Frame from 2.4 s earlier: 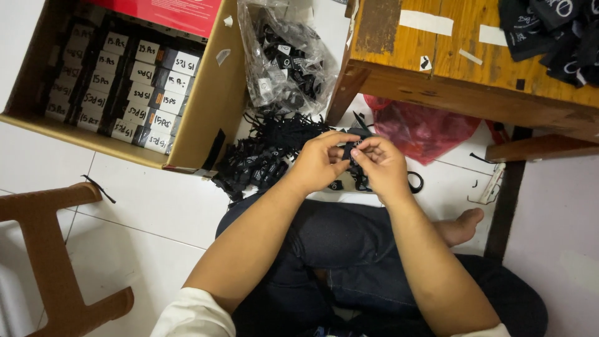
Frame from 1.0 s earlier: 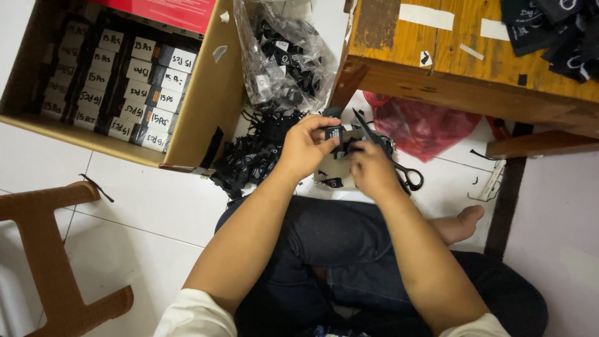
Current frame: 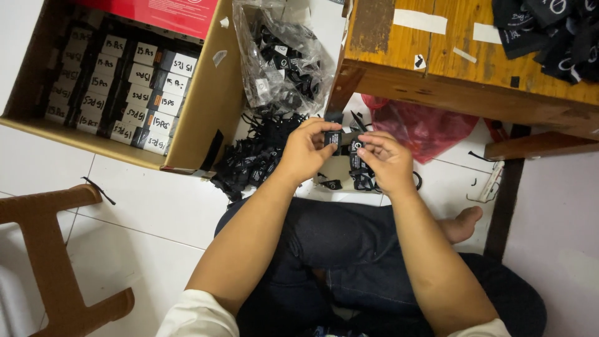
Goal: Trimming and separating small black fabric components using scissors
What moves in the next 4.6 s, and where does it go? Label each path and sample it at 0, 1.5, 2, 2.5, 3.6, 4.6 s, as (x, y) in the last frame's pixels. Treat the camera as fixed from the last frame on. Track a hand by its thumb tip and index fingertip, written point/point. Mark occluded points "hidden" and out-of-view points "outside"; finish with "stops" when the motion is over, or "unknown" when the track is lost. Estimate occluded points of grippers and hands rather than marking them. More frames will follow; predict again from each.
small black printed tag: (331, 139) (339, 149) hidden hidden hidden hidden
left hand: (334, 148)/(339, 128) (346, 170)/(351, 135) (349, 171)/(354, 137) (348, 166)/(351, 149) (343, 156)/(357, 135) (346, 161)/(352, 141)
right hand: (356, 152)/(361, 136) (345, 158)/(365, 122) (342, 155)/(353, 134) (345, 155)/(361, 125) (357, 149)/(368, 124) (350, 152)/(368, 121)

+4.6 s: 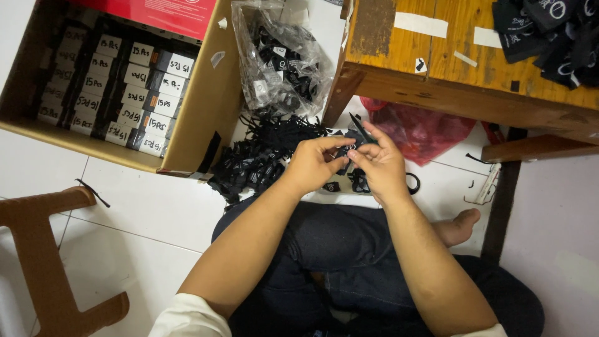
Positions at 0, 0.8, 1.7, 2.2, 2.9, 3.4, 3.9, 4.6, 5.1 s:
black label with white logo: (350, 148) (297, 121) (284, 118) (300, 123) (361, 177) (360, 176) (362, 178) (360, 184) (357, 176)
short black cord: hidden hidden (298, 153) (314, 153) (371, 194) (369, 197) (363, 199) (369, 194) (374, 191)
left hand: (345, 162)/(351, 143) (299, 131)/(300, 111) (287, 120)/(286, 103) (306, 129)/(305, 112) (360, 180)/(369, 166) (361, 182)/(370, 167) (361, 186)/(374, 173) (360, 186)/(375, 173) (357, 180)/(369, 165)
right hand: (349, 154)/(367, 123) (320, 149)/(324, 146) (293, 154)/(296, 151) (323, 149)/(322, 139) (373, 168)/(377, 169) (366, 170)/(365, 172) (355, 178)/(355, 172) (349, 174)/(348, 170) (361, 171)/(365, 169)

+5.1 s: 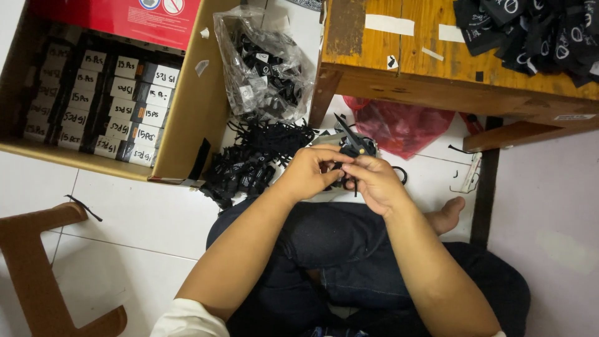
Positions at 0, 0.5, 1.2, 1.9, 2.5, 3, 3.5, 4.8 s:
black label with white logo: (339, 172) (337, 167) (337, 160) (336, 162) (336, 170) stops
short black cord: (356, 185) (346, 166) (364, 164) (357, 165) (350, 164) hidden hidden (336, 164)
left hand: (339, 176)/(349, 160) (340, 173)/(344, 156) (334, 167)/(340, 149) (330, 169)/(340, 154) (334, 174)/(346, 160) (340, 169)/(349, 159) (334, 166)/(341, 155) (332, 175)/(335, 163)
right hand: (343, 167)/(346, 165) (342, 162)/(350, 158) (351, 166)/(357, 161) (348, 167)/(343, 163) (341, 163)/(355, 154) (345, 169)/(345, 169) (342, 168)/(344, 165) (342, 171)/(344, 164)

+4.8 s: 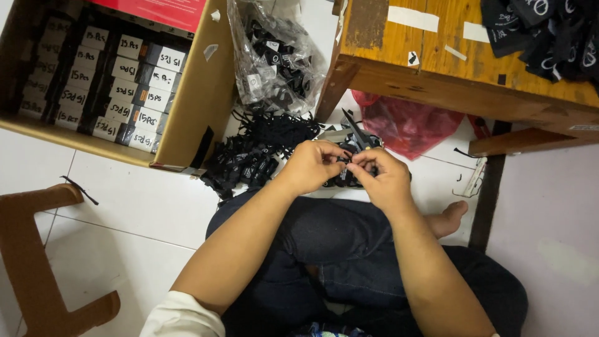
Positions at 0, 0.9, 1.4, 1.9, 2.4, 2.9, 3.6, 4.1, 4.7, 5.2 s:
black label with white logo: (343, 168) (343, 167) (349, 166) (352, 156) (349, 155) (344, 153) (337, 155) (336, 156) (335, 156) (341, 151)
short black cord: (345, 159) (345, 161) (353, 161) (354, 161) (347, 153) (342, 153) (332, 151) (329, 150) (330, 151) (332, 146)
left hand: (341, 171)/(345, 158) (342, 172)/(347, 153) (346, 170)/(357, 150) (351, 166)/(351, 157) (343, 153)/(343, 149) (337, 148)/(335, 144) (328, 140)/(325, 138) (324, 138)/(320, 136) (325, 138)/(321, 135) (341, 151)/(332, 132)
right hand: (351, 167)/(354, 160) (351, 165)/(348, 159) (360, 163)/(354, 163) (358, 163)/(354, 159) (357, 163)/(355, 152) (348, 167)/(345, 159) (342, 174)/(334, 160) (342, 176)/(334, 161) (342, 178)/(335, 162) (344, 170)/(344, 149)

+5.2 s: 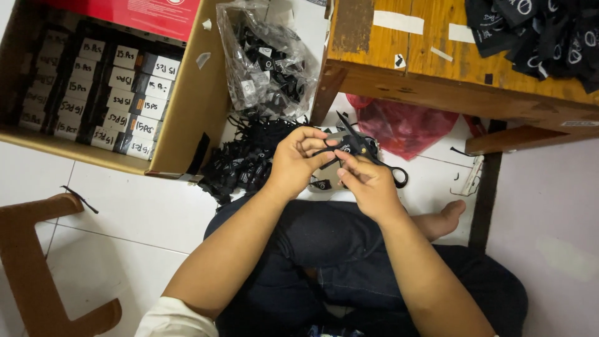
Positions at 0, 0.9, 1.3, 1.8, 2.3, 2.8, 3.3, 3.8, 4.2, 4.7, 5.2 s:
black label with white logo: (333, 154) (323, 156) (327, 163) (330, 163) (326, 163) (325, 162) (325, 154) (323, 159) stops
short black cord: (325, 150) (334, 157) (337, 170) (337, 166) (338, 163) (338, 160) (336, 156) (336, 163) (338, 159) (342, 161) (335, 158)
left hand: (334, 155)/(324, 137) (330, 162)/(327, 137) (334, 175)/(327, 150) (336, 171)/(336, 163) (333, 167)/(338, 159) (334, 165)/(339, 159) (330, 159)/(331, 149) (333, 169)/(335, 160) (334, 164)/(335, 159) (333, 163)/(339, 158) (329, 159)/(336, 154)
right hand: (337, 173)/(336, 153) (345, 168)/(339, 156) (346, 181)/(350, 182) (344, 171)/(343, 170) (346, 164)/(341, 164) (343, 160)/(352, 160) (335, 165)/(342, 155) (339, 167)/(335, 167) (342, 164)/(343, 157) (348, 163)/(344, 161) (344, 162)/(335, 163)

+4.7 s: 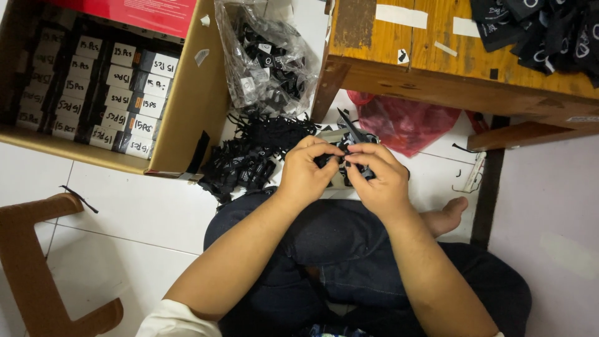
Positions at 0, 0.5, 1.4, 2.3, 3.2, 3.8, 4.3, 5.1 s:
black label with white logo: (326, 160) (323, 157) (328, 158) (339, 151) (332, 154) (333, 155) (335, 162) (343, 162)
short black cord: (344, 159) (337, 156) (342, 154) (339, 155) (320, 162) hidden hidden hidden
left hand: (335, 161)/(341, 155) (331, 157)/(337, 151) (337, 155)/(340, 152) (330, 149)/(330, 149) (311, 139)/(314, 143) (345, 161)/(335, 138) (346, 175)/(341, 142) (337, 160)/(338, 153)
right hand: (350, 161)/(346, 159) (347, 161)/(337, 161) (346, 162)/(345, 153) (349, 160)/(350, 152) (328, 174)/(323, 165) (349, 162)/(349, 150) (349, 164)/(350, 159) (356, 167)/(357, 154)

